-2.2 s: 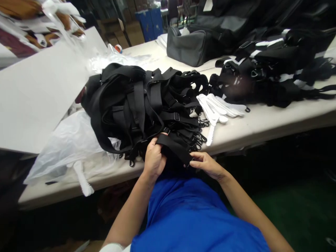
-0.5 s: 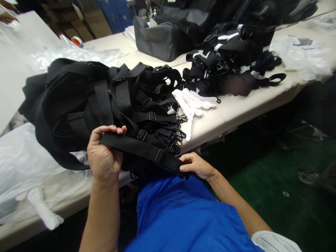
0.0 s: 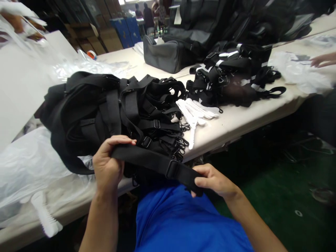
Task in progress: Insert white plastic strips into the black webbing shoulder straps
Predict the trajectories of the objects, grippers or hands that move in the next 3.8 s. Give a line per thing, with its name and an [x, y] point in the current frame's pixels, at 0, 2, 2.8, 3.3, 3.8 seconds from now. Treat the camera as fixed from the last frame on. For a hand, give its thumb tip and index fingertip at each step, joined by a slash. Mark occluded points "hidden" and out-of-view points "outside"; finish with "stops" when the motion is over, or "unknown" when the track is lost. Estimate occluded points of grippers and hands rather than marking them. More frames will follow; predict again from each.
black webbing shoulder strap: [156, 163] hidden hidden hidden [203, 186]
white serrated plastic strip: hidden [208, 109] [206, 164] [200, 163] [194, 161]
right hand: [196, 181]/[191, 187] [208, 106]/[208, 109] [209, 168]/[201, 153] [208, 168]/[197, 160] [200, 163]/[197, 167]

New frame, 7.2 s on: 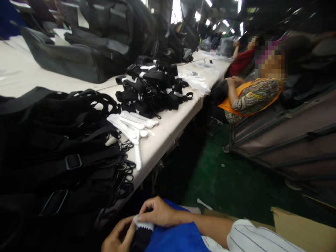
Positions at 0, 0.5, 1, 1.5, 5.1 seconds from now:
white serrated plastic strip: [144, 224] [144, 225] [142, 222] [138, 212] hidden
left hand: [137, 220]/[137, 218] [133, 220]/[137, 222] [134, 214]/[136, 212] [134, 211]/[137, 215] outside/[112, 193]
right hand: [137, 220]/[139, 217] [137, 217]/[141, 219] [138, 213]/[142, 217] [138, 209]/[146, 214] unknown

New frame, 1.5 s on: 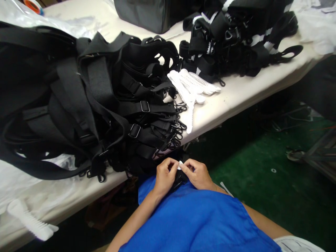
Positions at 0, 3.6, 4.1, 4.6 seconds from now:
black webbing shoulder strap: hidden hidden outside [216, 170]
left hand: [178, 163]/[178, 167] [193, 196]/[174, 143] [230, 151]/[230, 138] [184, 166]/[188, 152]

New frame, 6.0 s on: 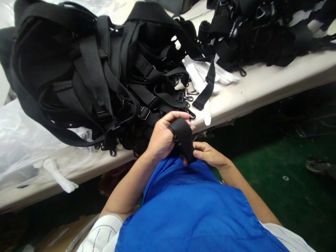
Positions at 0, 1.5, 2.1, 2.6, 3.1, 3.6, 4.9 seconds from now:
black webbing shoulder strap: [183, 139] [164, 150] [186, 140] [193, 151] [194, 148] [210, 143] [198, 149]
left hand: [187, 124]/[186, 116] [146, 135]/[149, 127] [155, 143]/[165, 135] [177, 146]/[188, 131] [185, 142]/[192, 135] [197, 162]/[206, 145] [207, 161]/[203, 158]
right hand: [193, 154]/[188, 157] [204, 161]/[186, 143] [210, 141]/[200, 148] [197, 149]/[191, 153] [202, 137]/[198, 137] [221, 140]/[222, 134] [202, 135]/[202, 122]

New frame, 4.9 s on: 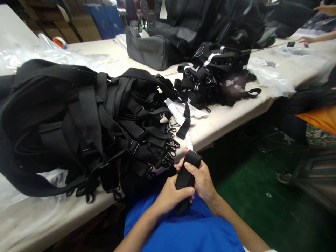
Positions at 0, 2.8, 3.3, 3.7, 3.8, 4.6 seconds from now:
black webbing shoulder strap: [186, 178] [175, 179] [172, 173] [172, 169] [173, 169] [171, 177]
white serrated plastic strip: hidden [194, 126] [183, 150] [175, 169] [174, 170] [169, 182]
left hand: [195, 189]/[191, 187] [165, 192]/[167, 180] [171, 181]/[168, 168] [171, 178]/[171, 170] [171, 179]/[171, 169] [169, 187]/[171, 181]
right hand: [188, 163]/[186, 151] [192, 130]/[192, 129] [178, 165]/[179, 170] [179, 170]/[179, 168] [179, 172]/[179, 170] [178, 189]/[171, 186]

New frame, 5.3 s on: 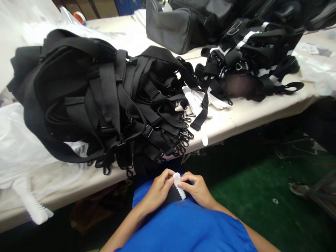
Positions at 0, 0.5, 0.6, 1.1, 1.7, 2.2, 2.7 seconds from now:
black webbing shoulder strap: [174, 194] [177, 193] [177, 192] [179, 194] [171, 194] [174, 193] [174, 187]
white serrated plastic strip: [179, 186] [181, 186] [181, 186] [180, 190] [177, 189] [179, 184] [174, 178]
left hand: [176, 177]/[179, 180] [176, 175]/[179, 181] [177, 176]/[179, 182] [174, 183]/[179, 183] [171, 179]/[173, 176] [173, 178]/[175, 181] [169, 177]/[172, 178]
right hand: [178, 182]/[179, 184] [175, 178]/[178, 182] [176, 178]/[178, 179] [177, 179]/[180, 182] [175, 180]/[177, 185] [179, 177]/[182, 181] [174, 175]/[178, 183]

